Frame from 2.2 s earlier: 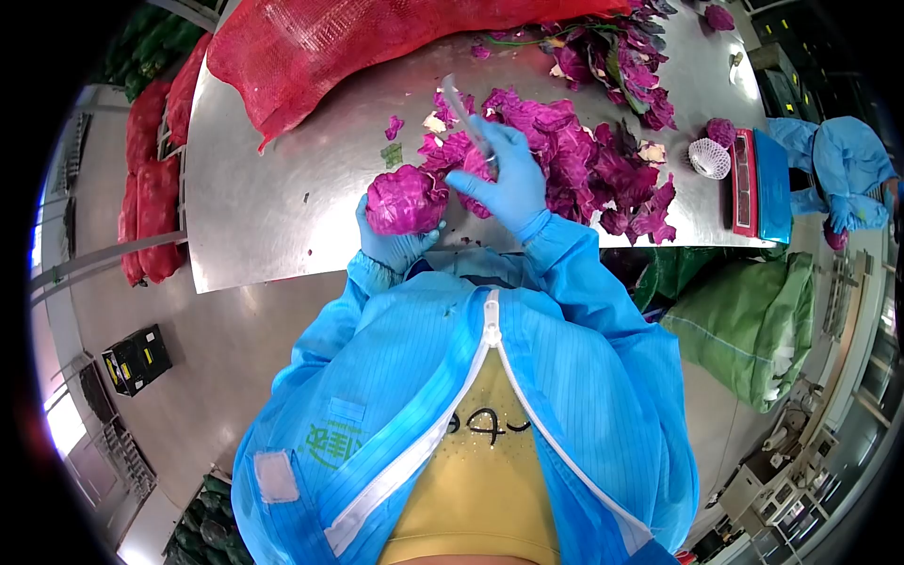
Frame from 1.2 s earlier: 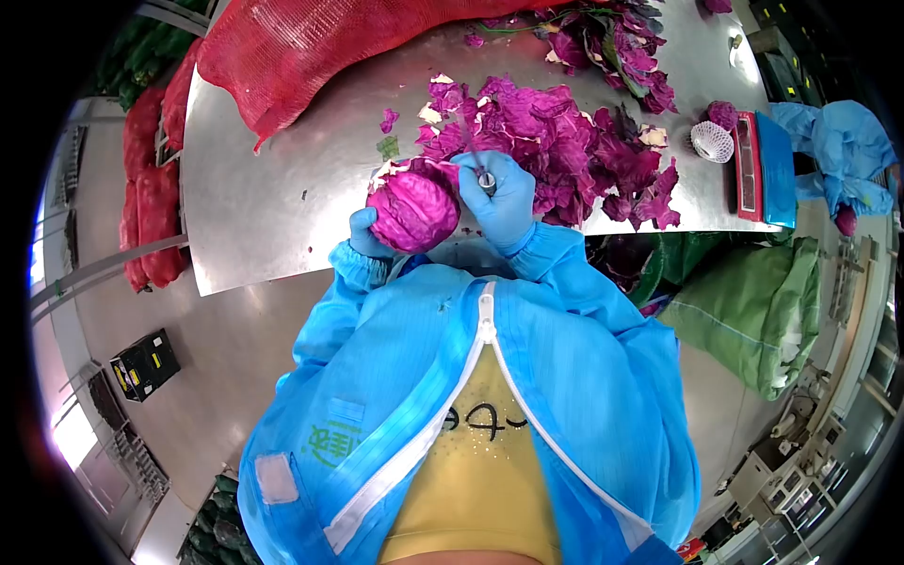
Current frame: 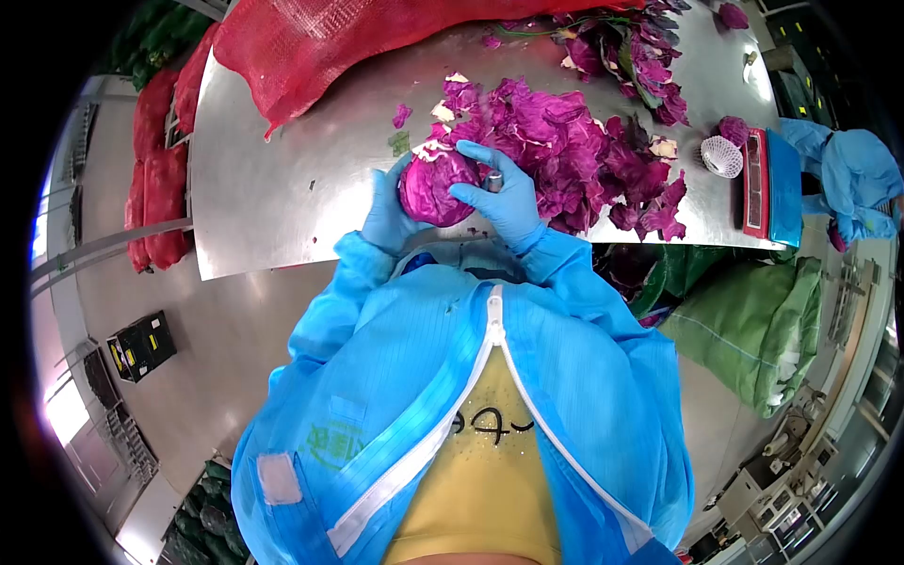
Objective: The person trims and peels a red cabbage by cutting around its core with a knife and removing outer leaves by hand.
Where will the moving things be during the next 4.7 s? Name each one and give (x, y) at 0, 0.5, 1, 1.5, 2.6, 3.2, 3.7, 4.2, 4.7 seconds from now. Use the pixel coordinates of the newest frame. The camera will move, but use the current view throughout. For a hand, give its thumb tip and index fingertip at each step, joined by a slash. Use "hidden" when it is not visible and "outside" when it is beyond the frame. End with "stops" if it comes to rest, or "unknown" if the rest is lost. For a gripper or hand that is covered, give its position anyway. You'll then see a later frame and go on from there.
red cabbage head: (438, 188) (435, 197) (436, 193) (435, 198) (447, 210) (451, 218) (459, 214) (455, 205) (450, 217)
curved-blade knife: (490, 174) (475, 174) (446, 225) (502, 109) (459, 159) (433, 234) (465, 145) (519, 161) (488, 166)
left hand: (395, 167)/(420, 155) (417, 195)/(433, 165) (436, 201)/(421, 167) (431, 199)/(419, 171) (424, 188)/(455, 188) (439, 195)/(458, 194) (448, 198)/(469, 181) (457, 210)/(441, 173) (428, 191)/(461, 186)
right hand: (455, 186)/(464, 144) (450, 210)/(458, 170) (465, 209)/(462, 193) (486, 145)/(503, 117) (456, 191)/(454, 172) (471, 215)/(470, 202) (464, 204)/(475, 160) (495, 166)/(502, 150) (472, 190)/(447, 166)

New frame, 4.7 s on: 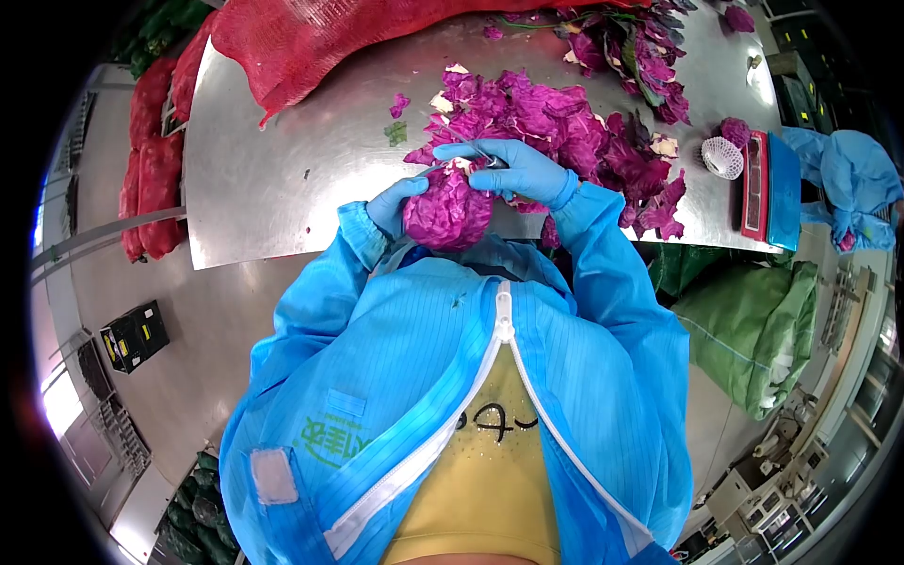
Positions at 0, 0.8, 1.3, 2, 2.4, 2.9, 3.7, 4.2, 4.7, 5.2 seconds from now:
red cabbage head: (446, 209) (436, 179) (441, 180) (443, 182) (443, 181) (438, 177) stops
curved-blade knife: (487, 158) (490, 151) (462, 131) (420, 166) (443, 168) (525, 154) (476, 151) (450, 155) (475, 152) (453, 136)
left hand: (425, 182)/(458, 178) (425, 163)/(416, 162) (442, 168)/(423, 159) (449, 174)/(426, 158) (444, 174)/(421, 160) (429, 158)/(419, 161) (427, 158)/(418, 158) (431, 156)/(420, 159) (420, 152)/(417, 151) (422, 145)/(419, 149)
right hand: (470, 183)/(445, 157) (456, 189)/(471, 153) (450, 177)/(470, 147) (459, 174)/(461, 165) (470, 184)/(479, 172) (499, 155)/(522, 136) (460, 175)/(464, 158) (466, 171)/(467, 155) (459, 172)/(461, 152) (455, 165)/(461, 152)

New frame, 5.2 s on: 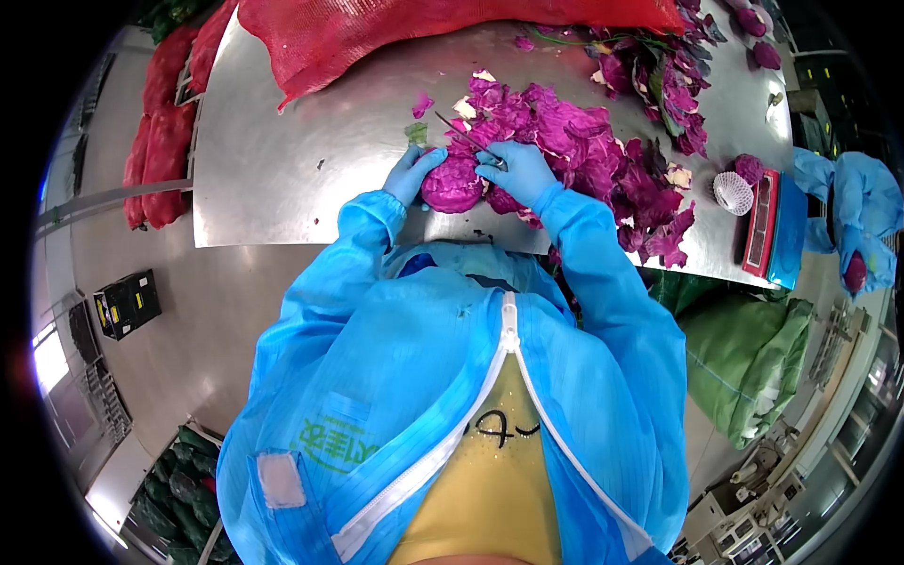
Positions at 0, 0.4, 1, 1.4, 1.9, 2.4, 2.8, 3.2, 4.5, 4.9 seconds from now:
curved-blade knife: (475, 144) (455, 164) (509, 138) (494, 172) (484, 156) (470, 162) (461, 190) (458, 196) (487, 151) (504, 176)
left hand: (443, 150)/(438, 153) (444, 143)/(442, 153) (440, 144)/(440, 155) (429, 155)/(437, 159) (430, 161)/(450, 171) (447, 160)/(445, 167) (455, 156)/(447, 162) (445, 153)/(450, 161) (460, 168)/(432, 145) (459, 194)/(445, 149)
right hand: (473, 174)/(480, 161) (482, 173)/(488, 167) (496, 161)/(506, 135) (471, 185)/(475, 164) (474, 203)/(490, 172) (483, 200)/(488, 180) (485, 198)/(486, 181) (481, 199)/(484, 183) (472, 193)/(489, 167) (483, 188)/(485, 169)

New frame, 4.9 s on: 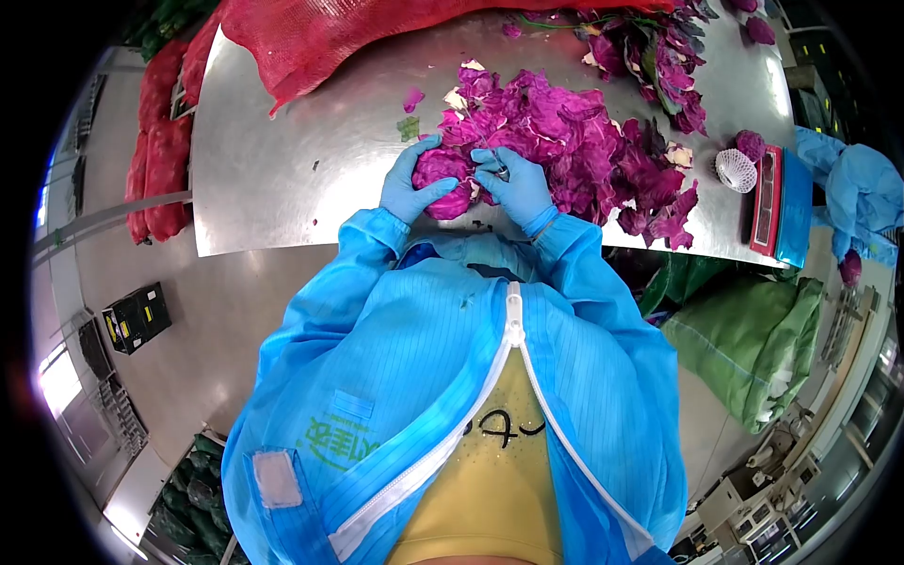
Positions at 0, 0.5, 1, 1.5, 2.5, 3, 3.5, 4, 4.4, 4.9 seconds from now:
red cabbage head: (444, 185) (442, 190) (447, 190) (434, 193) (482, 206) (502, 198) (533, 200) stops
curved-blade knife: (499, 164) (488, 164) (466, 150) (483, 190) (504, 182) (543, 160) (610, 183) (605, 182) (585, 198) (587, 195)
left hand: (454, 185)/(437, 141) (450, 199)/(438, 152) (458, 195)/(440, 151) (440, 230)/(432, 158) (492, 238)/(481, 161) (515, 220)/(498, 155) (507, 202)/(465, 119) (543, 250)/(521, 147) (541, 252)/(521, 145) (550, 245)/(519, 149)
right hand: (478, 177)/(479, 158) (462, 187)/(474, 174) (470, 184)/(481, 175) (457, 212)/(463, 180) (507, 248)/(520, 195) (525, 225)/(542, 184) (580, 216)/(574, 158) (559, 238)/(582, 172) (565, 235)/(580, 184) (580, 210)/(589, 183)

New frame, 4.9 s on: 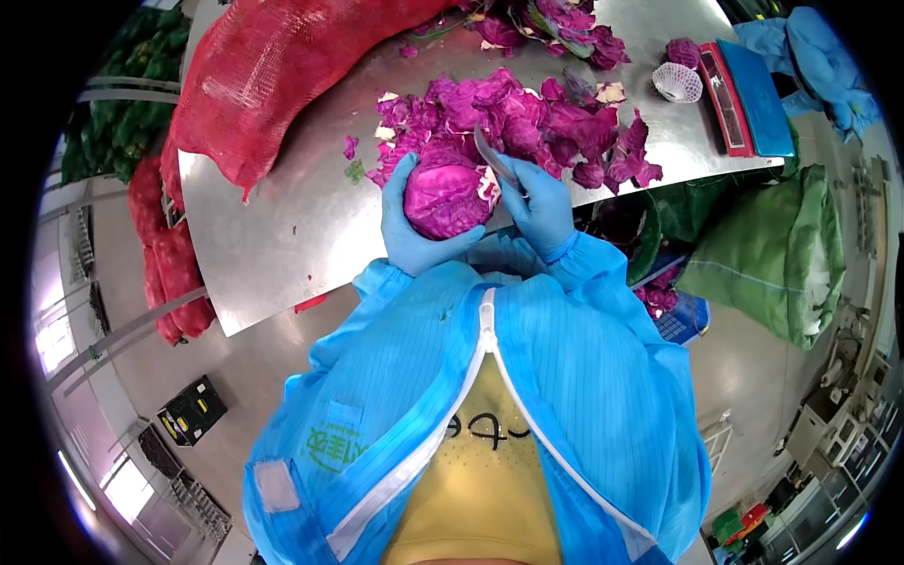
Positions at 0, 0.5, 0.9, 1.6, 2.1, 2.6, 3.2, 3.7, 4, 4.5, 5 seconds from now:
red cabbage head: (446, 196) (438, 194) (438, 195) (434, 201) (443, 217) (444, 219) (444, 221) (445, 223) (450, 227) (456, 236) (462, 235)
curved-blade knife: (500, 167) (488, 150) (437, 191) (493, 176) (509, 212) (513, 210) (509, 210) (508, 213) (509, 213) (521, 203) (450, 190)
left hand: (478, 226)/(412, 155) (467, 228)/(401, 155) (466, 227)/(408, 154) (415, 205)/(412, 167) (412, 192)/(436, 174) unknown
right hand: (499, 184)/(497, 156) (473, 197)/(488, 171) (473, 197)/(482, 185) (500, 201)/(507, 167) (546, 227)/(559, 207) (553, 223)/(569, 202) (548, 216)/(560, 195) (543, 220)/(559, 200) (555, 212)/(563, 201) (550, 222)/(570, 206) (486, 221)/(475, 195)

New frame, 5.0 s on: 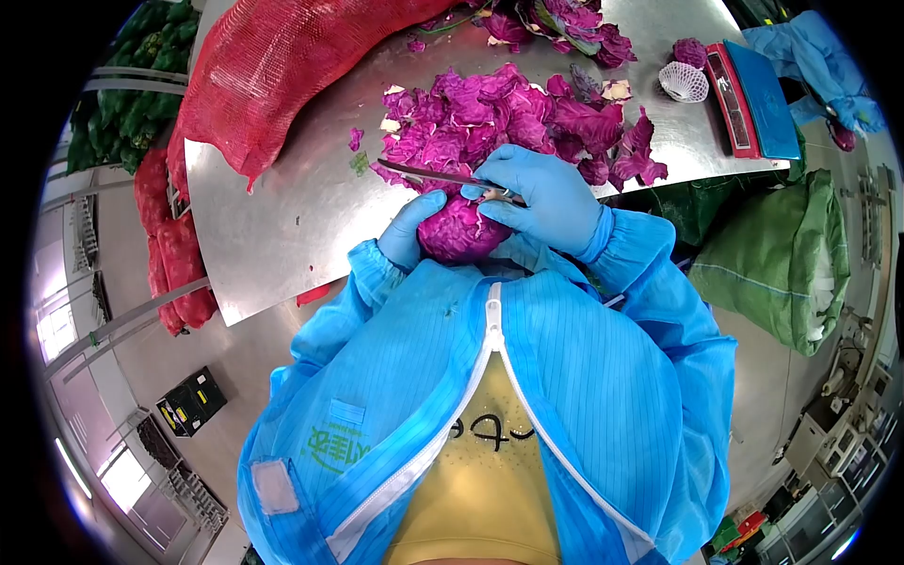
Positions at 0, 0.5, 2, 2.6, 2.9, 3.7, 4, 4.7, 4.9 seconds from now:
red cabbage head: (463, 226) (470, 231) (466, 223) (452, 206) (449, 199) (461, 212) (458, 205) (443, 185) (442, 181)
curved-blade knife: (451, 178) (431, 226) (476, 151) (458, 153) (475, 148) (531, 124) (461, 156) (525, 178) (505, 145)
left hand: (436, 192)/(466, 185) (443, 191)/(460, 192) (455, 203)/(463, 190) (458, 201)/(438, 173) (462, 202)/(428, 166) (431, 189)/(459, 177) (437, 181)/(460, 168) (429, 177)/(425, 153) (440, 181)/(421, 146)
right hand: (486, 210)/(476, 184) (484, 206)/(480, 193) (488, 214)/(495, 189) (485, 196)/(495, 180) (485, 193)/(494, 184) (531, 151)/(544, 140) (459, 207)/(485, 160) (486, 187)/(505, 149) (478, 191)/(496, 149)

